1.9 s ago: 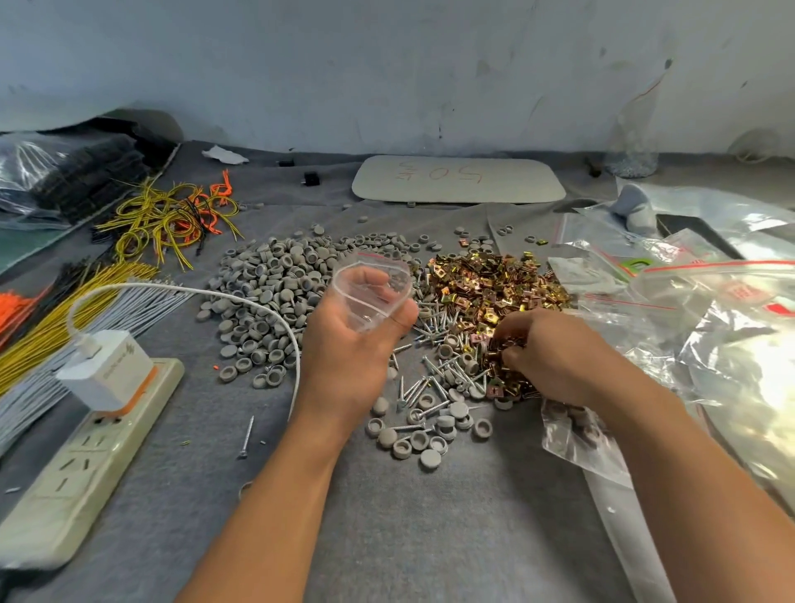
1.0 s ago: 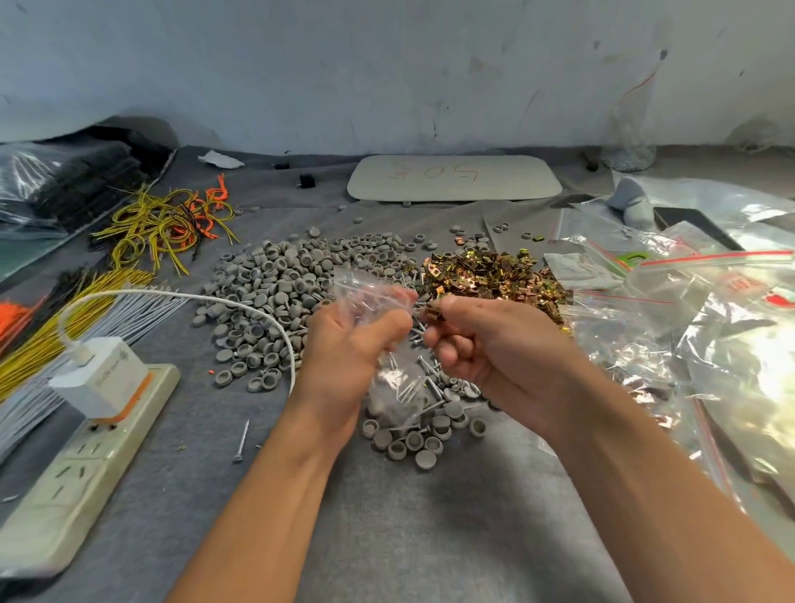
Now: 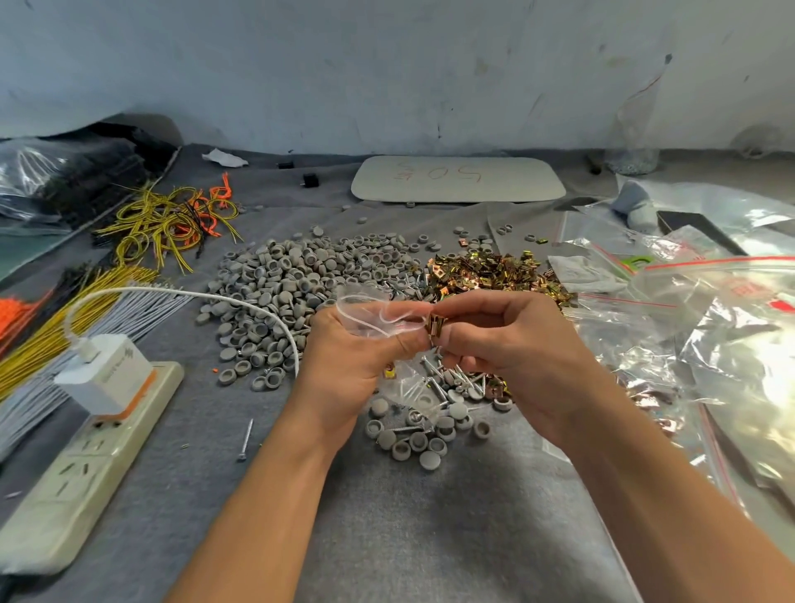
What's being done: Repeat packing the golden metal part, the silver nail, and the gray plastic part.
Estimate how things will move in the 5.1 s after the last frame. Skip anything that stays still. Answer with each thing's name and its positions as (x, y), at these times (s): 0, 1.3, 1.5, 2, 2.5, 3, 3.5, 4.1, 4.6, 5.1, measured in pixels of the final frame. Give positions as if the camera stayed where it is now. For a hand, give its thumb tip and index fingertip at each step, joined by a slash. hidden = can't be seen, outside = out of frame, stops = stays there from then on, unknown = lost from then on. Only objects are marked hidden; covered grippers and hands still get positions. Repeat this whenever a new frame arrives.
small clear zip bag: (390, 342) (353, 309) (391, 342) (384, 340) (389, 341) (390, 340) (392, 359) (390, 360) (398, 367) (399, 366)
golden metal clip: (434, 327) (429, 350) (441, 328) (430, 327) (432, 317) (436, 318) (431, 336) (450, 310) (432, 328) (434, 338)
left hand: (433, 331)/(431, 302) (394, 306)/(389, 281) (439, 339)/(435, 312) (432, 343)/(435, 304) (441, 331)/(436, 312) (441, 332)/(425, 315) (424, 345)/(420, 332) (409, 334)/(416, 324) (431, 341)/(430, 342) (426, 347)/(426, 350)
right hand: (440, 341)/(433, 324) (433, 356)/(431, 352) (440, 344)/(437, 338) (433, 329)/(429, 330) (432, 325)/(429, 334) (435, 318)/(436, 328) (424, 354)/(419, 328) (446, 335)/(441, 311) (433, 338)/(425, 314) (443, 337)/(434, 361)

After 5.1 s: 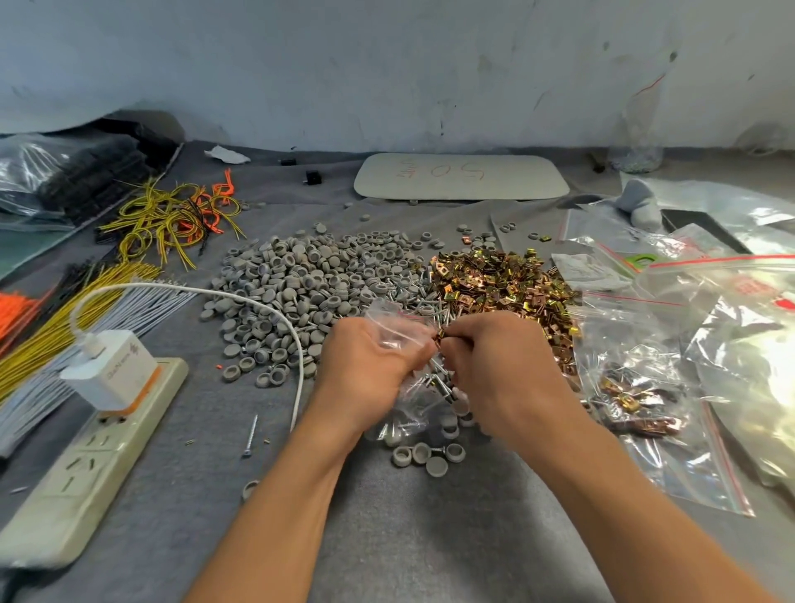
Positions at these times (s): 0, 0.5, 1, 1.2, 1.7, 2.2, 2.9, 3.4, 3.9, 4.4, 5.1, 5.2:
small clear zip bag: (404, 363) (409, 363) (409, 360) (410, 359) (407, 358) (403, 359) (404, 371) (409, 379) (410, 375) (412, 376) (395, 357) (396, 357)
golden metal clip: (439, 336) (445, 339) (449, 338) (450, 341) (453, 346) (441, 338) (436, 328) (444, 359) (439, 358) (444, 358) hidden hidden
left hand: (431, 344)/(431, 348) (445, 351)/(444, 342) (451, 353)/(448, 331) (454, 354)/(452, 339) (453, 360)/(450, 333) (441, 345)/(438, 337) (431, 330)/(439, 335) (446, 375)/(442, 366) (446, 375)/(444, 360) (440, 368)/(439, 365) (426, 344)/(426, 310) (437, 340)/(428, 311)
right hand: (448, 335)/(438, 359) (444, 343)/(447, 372) (451, 346)/(438, 369) (452, 349)/(442, 375) (455, 335)/(454, 378) (447, 352)/(440, 366) (445, 339)/(434, 326) (449, 364)/(441, 355) (447, 365)/(437, 362) (446, 368)/(443, 363) (509, 339)/(494, 347) (513, 332)/(494, 334)

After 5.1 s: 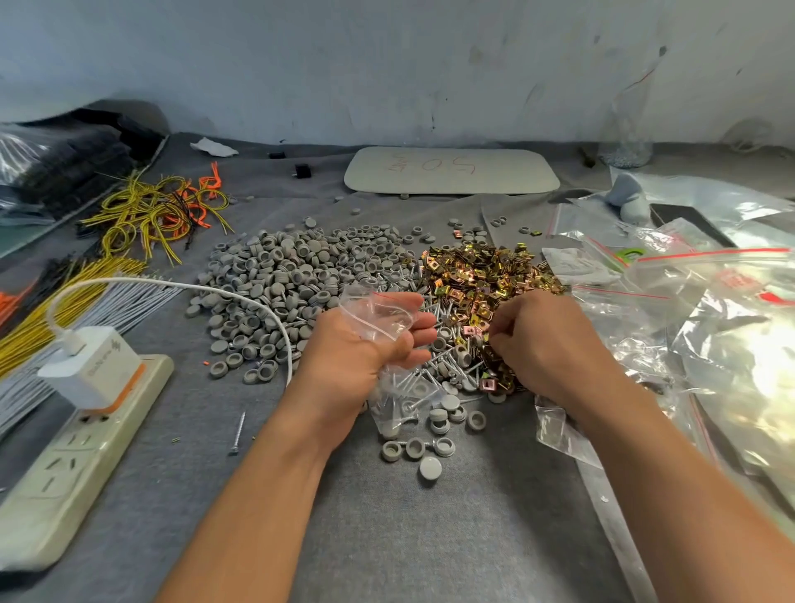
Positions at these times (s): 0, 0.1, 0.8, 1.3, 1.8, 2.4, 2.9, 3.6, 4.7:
small clear zip bag: (385, 352) (386, 352) (388, 352) (384, 347) (389, 350) (390, 346) (386, 345) (375, 339) (388, 356)
golden metal clip: hidden hidden (492, 299) (496, 318) (453, 299) (437, 327) (431, 324) (431, 316) (416, 323)
left hand: (416, 338)/(416, 304) (426, 334)/(418, 305) (413, 330)/(432, 307) (446, 354)/(426, 320) (440, 340)/(443, 318) (442, 345)/(433, 317) (431, 333)/(428, 316) (434, 333)/(430, 305) (418, 343)/(416, 336)
right hand: (500, 333)/(485, 341) (503, 325)/(484, 328) (490, 305)/(491, 307) (496, 314)/(499, 308) (475, 346)/(490, 304) (437, 322)/(443, 334) (428, 346)/(438, 338) (436, 321)/(442, 340) (410, 351)/(433, 344)

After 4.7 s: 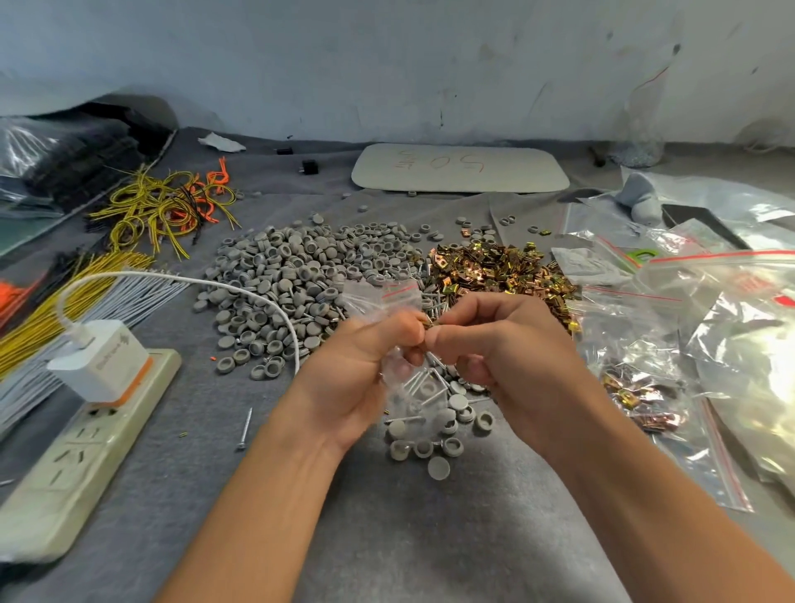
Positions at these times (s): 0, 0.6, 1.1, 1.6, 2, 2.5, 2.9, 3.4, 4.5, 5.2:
small clear zip bag: (397, 354) (404, 338) (400, 335) (400, 341) (404, 342) (418, 344) (419, 341) (415, 342) (396, 346) (384, 341)
golden metal clip: (426, 322) (447, 344) (439, 332) (447, 330) (449, 331) hidden hidden hidden (433, 327) (471, 311)
left hand: (428, 342)/(427, 334) (453, 356)/(443, 336) (443, 342)/(443, 331) (454, 354)/(441, 345) (455, 344)/(438, 330) (461, 350)/(456, 326) (461, 357)/(469, 327) (446, 350)/(446, 338) (433, 309)/(420, 279) (391, 304)/(396, 296)
right hand: (420, 350)/(444, 343) (446, 350)/(449, 369) (436, 338)/(441, 352) (446, 348)/(445, 369) (449, 341)/(445, 371) (442, 351)/(444, 376) (444, 354)/(457, 378) (437, 365)/(450, 375) (444, 335)/(424, 330) (472, 323)/(454, 302)

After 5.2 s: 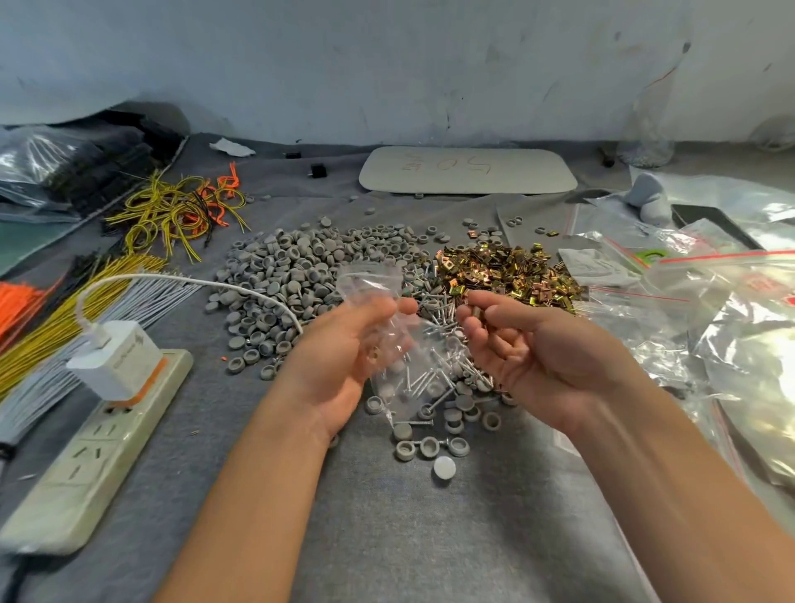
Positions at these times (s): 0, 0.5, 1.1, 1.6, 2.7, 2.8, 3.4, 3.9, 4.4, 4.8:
small clear zip bag: (391, 342) (428, 373) (442, 377) (445, 370) (448, 389) (453, 389) (430, 378) (428, 379) (396, 428) (384, 438)
golden metal clip: (477, 312) hidden hidden hidden hidden hidden (487, 280) (469, 333) (451, 325) (455, 318)
left hand: (397, 305)/(403, 297) (451, 356)/(471, 336) (433, 320)/(453, 342) (420, 391)/(450, 323) (458, 365)/(475, 338) (457, 362)/(475, 334) (424, 350)/(443, 342) (418, 363)/(438, 307) (450, 324)/(454, 321) (454, 323)/(451, 307)
right hand: (478, 324)/(460, 303) (462, 307)/(443, 303) (457, 318)/(440, 313) (475, 317)/(471, 312) (469, 314)/(460, 305) (477, 294)/(471, 282) (496, 283)/(481, 287) (467, 354)/(464, 325) (450, 324)/(457, 325) (462, 340)/(458, 320)

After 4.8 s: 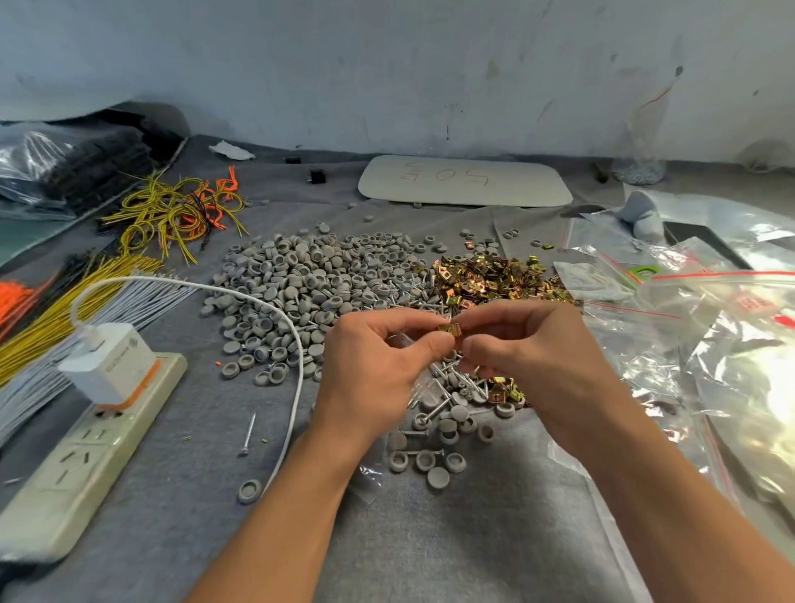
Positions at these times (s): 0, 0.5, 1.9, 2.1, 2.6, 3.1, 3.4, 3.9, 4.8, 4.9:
small clear zip bag: (379, 448) (379, 445) (393, 424) (393, 422) (394, 433) (403, 433) (405, 414) (406, 416) (423, 395) (433, 392)
golden metal clip: (452, 329) (462, 336) (446, 339) (444, 335) (452, 327) (456, 318) (450, 319) (444, 346) (444, 392) hidden
left hand: (452, 334)/(449, 318) (466, 347)/(459, 320) (447, 353)/(448, 343) (444, 344)/(444, 336) (462, 341)/(450, 330) (469, 330)/(454, 326) (460, 330)/(442, 325) (426, 350)/(430, 283) (425, 379)/(469, 356) (431, 378)/(470, 360)
right hand: (459, 351)/(455, 331) (460, 352)/(465, 335) (454, 358)/(444, 343) (444, 349)/(444, 338) (445, 336)/(452, 325) (455, 325)/(459, 310) (451, 326)/(448, 319) (451, 348)/(446, 345) (444, 385)/(423, 392) (444, 366)/(428, 376)

